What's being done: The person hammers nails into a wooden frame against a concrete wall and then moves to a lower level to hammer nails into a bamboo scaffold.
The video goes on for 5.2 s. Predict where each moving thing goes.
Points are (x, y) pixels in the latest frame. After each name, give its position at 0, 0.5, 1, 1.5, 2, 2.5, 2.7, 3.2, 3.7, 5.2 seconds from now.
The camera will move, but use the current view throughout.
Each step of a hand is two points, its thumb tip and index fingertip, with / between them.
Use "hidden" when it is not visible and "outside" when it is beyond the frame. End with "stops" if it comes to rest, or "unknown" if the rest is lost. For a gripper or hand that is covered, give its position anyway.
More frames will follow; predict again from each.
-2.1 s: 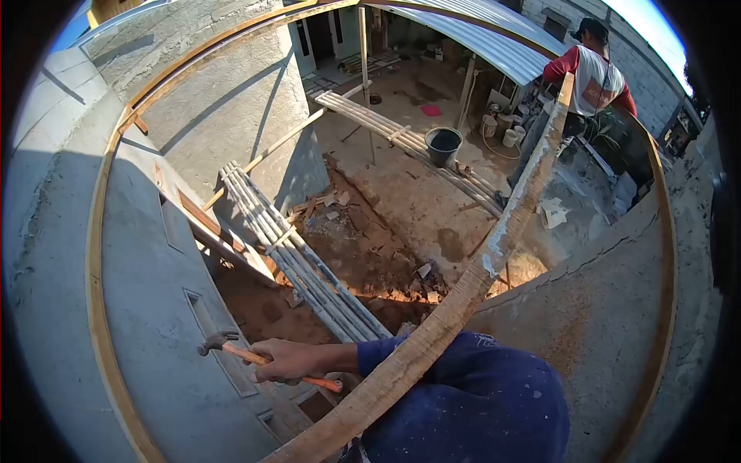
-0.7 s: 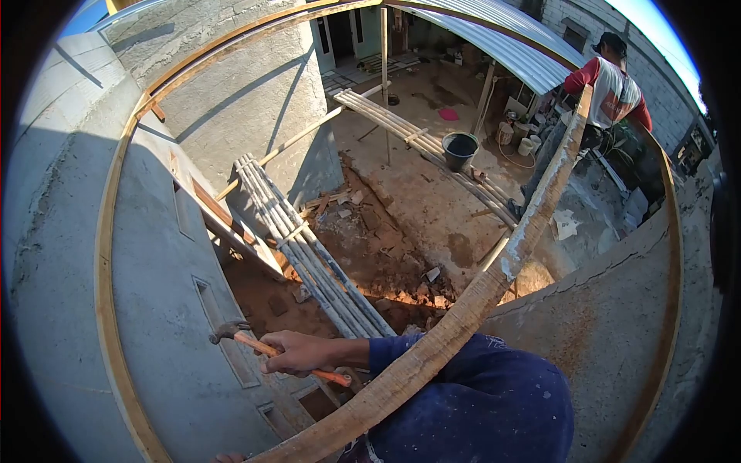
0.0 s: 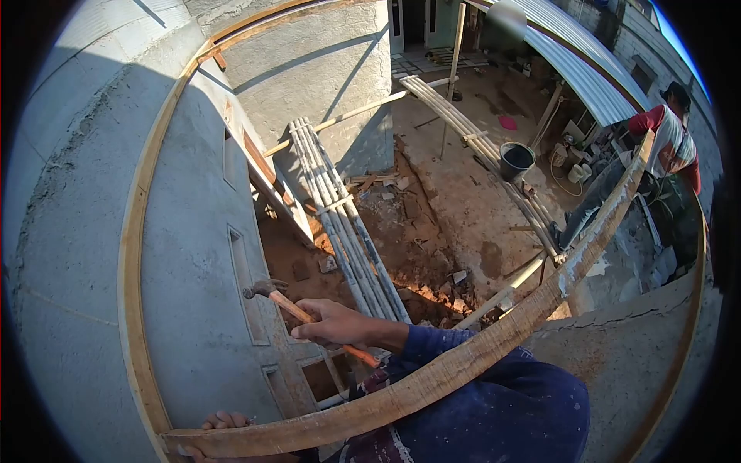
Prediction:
claw hammer with orange handle: (296, 311) (295, 311) (294, 311) (294, 310) (295, 310) (294, 310) (294, 310) (293, 312) (290, 313) (142, 418)
long brown wooden beam: (492, 344) (492, 343) (481, 353) (482, 352) (482, 353) (482, 352) (482, 352) (482, 354) (480, 355) (250, 461)
right hand: (296, 335)/(300, 325) (294, 335)/(299, 324) (292, 334)/(297, 325) (294, 335)/(297, 325) (293, 334)/(299, 325) (293, 334)/(290, 323) (292, 334)/(290, 323) (290, 336)/(289, 324) (289, 336)/(290, 327) (171, 418)/(140, 406)

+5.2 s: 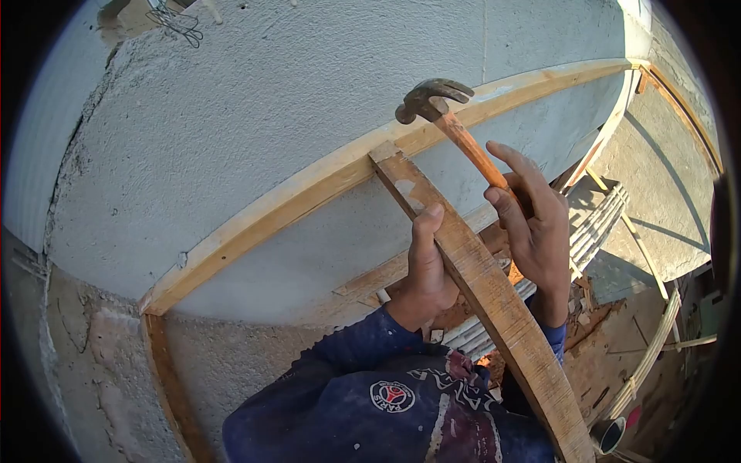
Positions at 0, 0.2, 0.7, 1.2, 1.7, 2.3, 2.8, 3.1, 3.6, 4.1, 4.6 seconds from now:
claw hammer with orange handle: (469, 145) (466, 116) (433, 151) (474, 196) (451, 323) (487, 224) (491, 210) (472, 273) (463, 246) (459, 274) (435, 308)
long brown wooden beam: (515, 330) (516, 335) (515, 334) (516, 330) (519, 333) (509, 325) (501, 309) (488, 295) stops
steel nail: hidden hidden hidden hidden hidden hidden hidden hidden (362, 224) (364, 183) (378, 198)
left hand: (428, 199)/(468, 213) (428, 198)/(465, 213) (433, 208)/(465, 203) (428, 200)/(466, 217) (431, 199)/(467, 222) (410, 210)/(455, 220) (414, 225)/(450, 218) (424, 250)/(441, 240) (368, 231)/(361, 220) (368, 193)/(363, 186) (378, 188)/(374, 181)
right hand: (493, 194)/(496, 148) (481, 170)/(480, 125) (473, 192)/(460, 154) (480, 235)/(482, 208) (464, 262)/(446, 256) (462, 263)/(471, 251) (456, 268)/(459, 278) (454, 268)/(454, 267) (447, 273)/(461, 258) (445, 299)/(460, 285) (422, 313)/(437, 300)

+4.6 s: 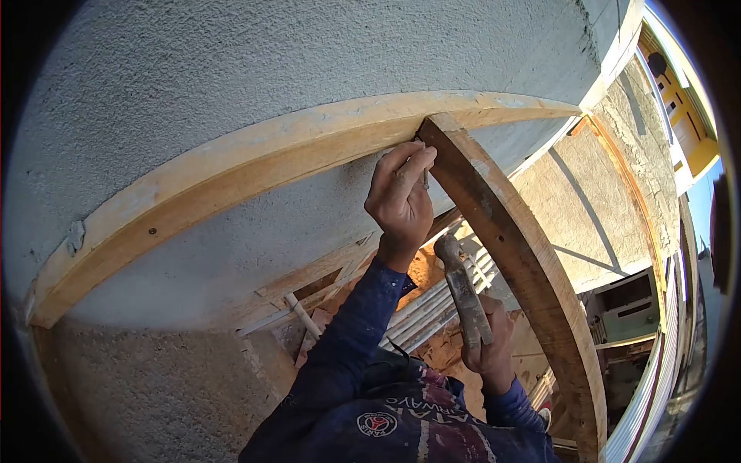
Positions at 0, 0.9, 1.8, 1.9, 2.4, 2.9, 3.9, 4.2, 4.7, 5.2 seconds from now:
claw hammer with orange handle: (472, 310) (448, 279) (441, 251) (444, 270) (439, 249) (433, 250) (432, 238) (435, 284) (426, 278) (435, 232)
long brown wooden beam: (548, 295) (551, 294) (553, 300) (553, 298) (553, 301) (553, 302) (553, 309) (553, 307) (552, 311) (555, 317)
steel nail: (425, 171) (440, 158) stops
left hand: (424, 159)/(430, 149) (401, 152)/(435, 147) (414, 137)/(437, 132) (412, 136)/(436, 133) (414, 136)/(439, 133) (416, 136)/(444, 137) (409, 137)/(441, 141) (405, 137)/(441, 143) (408, 139)/(440, 148) (406, 144)/(440, 153)
right hand: (459, 317)/(469, 301) (445, 286)/(456, 270) (443, 268)/(452, 258) (442, 275)/(451, 264) (440, 269)/(453, 256) (430, 267)/(445, 253) (425, 285)/(442, 267) (427, 269)/(442, 261) (426, 279)/(444, 269) (424, 260)/(444, 258)

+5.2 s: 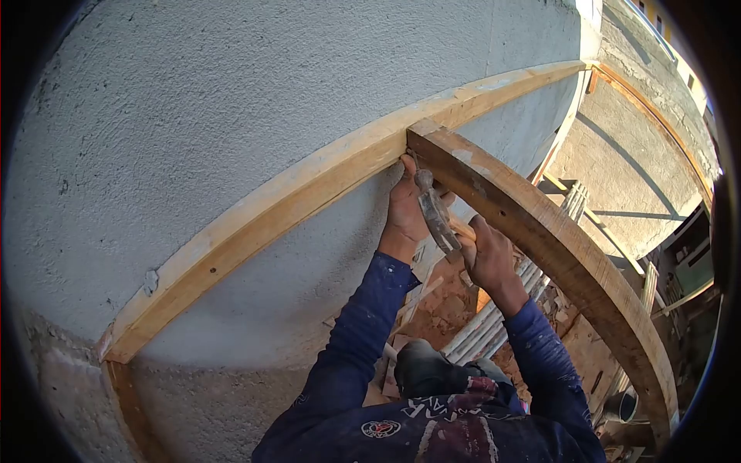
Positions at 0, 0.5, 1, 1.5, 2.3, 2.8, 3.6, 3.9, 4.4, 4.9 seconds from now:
claw hammer with orange handle: (453, 227) (457, 323) (444, 239) (442, 224) (442, 320) (445, 278) (428, 275) (427, 282) (442, 218) (441, 280)
right hand: (447, 255)/(469, 249) (449, 284)/(461, 269) (440, 258)/(463, 253) (438, 254)/(462, 249) (433, 261)/(454, 250) (434, 269)/(454, 257) (426, 272)/(453, 260) (431, 266)/(452, 258) (437, 241)/(454, 242) (428, 247)/(452, 241)

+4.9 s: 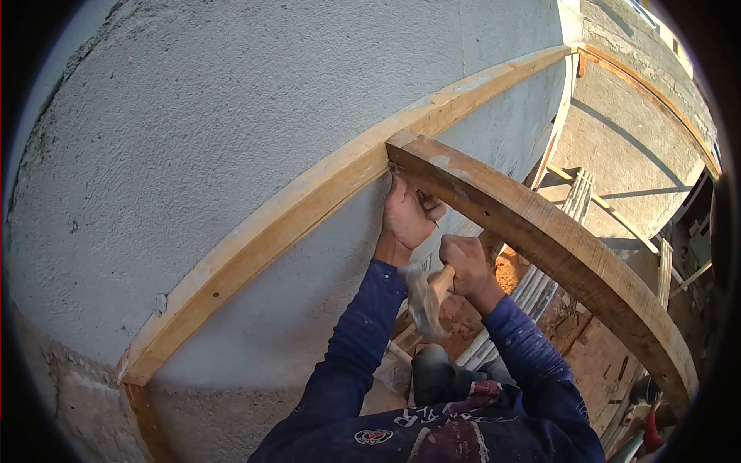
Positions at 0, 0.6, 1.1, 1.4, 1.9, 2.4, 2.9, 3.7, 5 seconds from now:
claw hammer with orange handle: (438, 287) (427, 266) (432, 330) (435, 318) (495, 291) (464, 179) (467, 193) (532, 235) (502, 186)
long brown wooden beam: (588, 269) (586, 269) (586, 267) (585, 265) (580, 259) (568, 254) stops
steel nail: hidden hidden hidden hidden hidden hidden (350, 162) (464, 119) (464, 138)
left hand: (390, 171)/(428, 168) (390, 169)/(426, 168) (392, 167)/(425, 172) (392, 170)/(426, 172) (387, 171)/(420, 174) (491, 228)/(445, 207) (357, 163)/(340, 121) (475, 120)/(468, 121) (472, 144)/(460, 149)
right hand: (420, 255)/(446, 247) (420, 270)/(443, 263) (422, 287)/(443, 269) (416, 263)/(441, 251) (506, 258)/(493, 272) (487, 195)/(469, 221) (484, 206)/(477, 238) (530, 243)/(524, 260) (512, 203)/(497, 217)

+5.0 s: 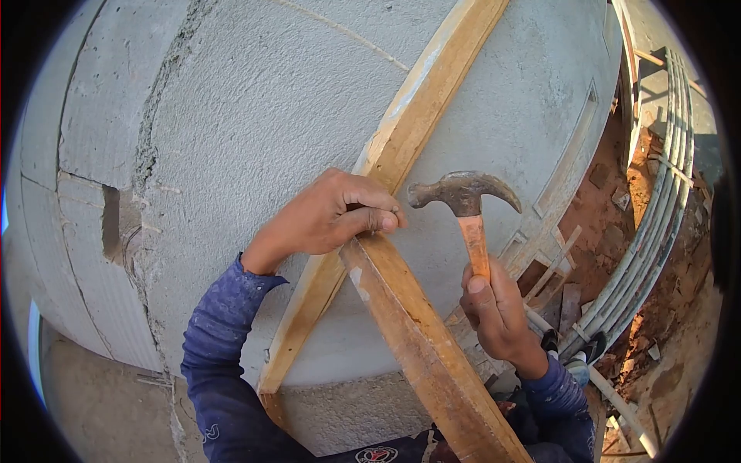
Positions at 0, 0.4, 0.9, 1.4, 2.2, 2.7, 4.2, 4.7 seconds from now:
claw hammer with orange handle: (475, 243) (507, 245) (491, 231) (474, 241) (472, 229) (536, 218) (465, 245) (571, 226)
left hand: (397, 225)/(397, 224) (400, 228)/(399, 226) (405, 218)/(399, 221) (406, 227)/(399, 226) (406, 211)/(400, 221) (404, 219)/(395, 227) (399, 221)/(391, 231) (397, 221)/(393, 230)
right hand: (475, 280)/(468, 289) (491, 279)/(485, 284) (494, 262)/(483, 275) (484, 277)/(480, 283) (479, 263)/(473, 276) (520, 256)/(502, 271) (489, 273)/(483, 279) (537, 260)/(516, 268)

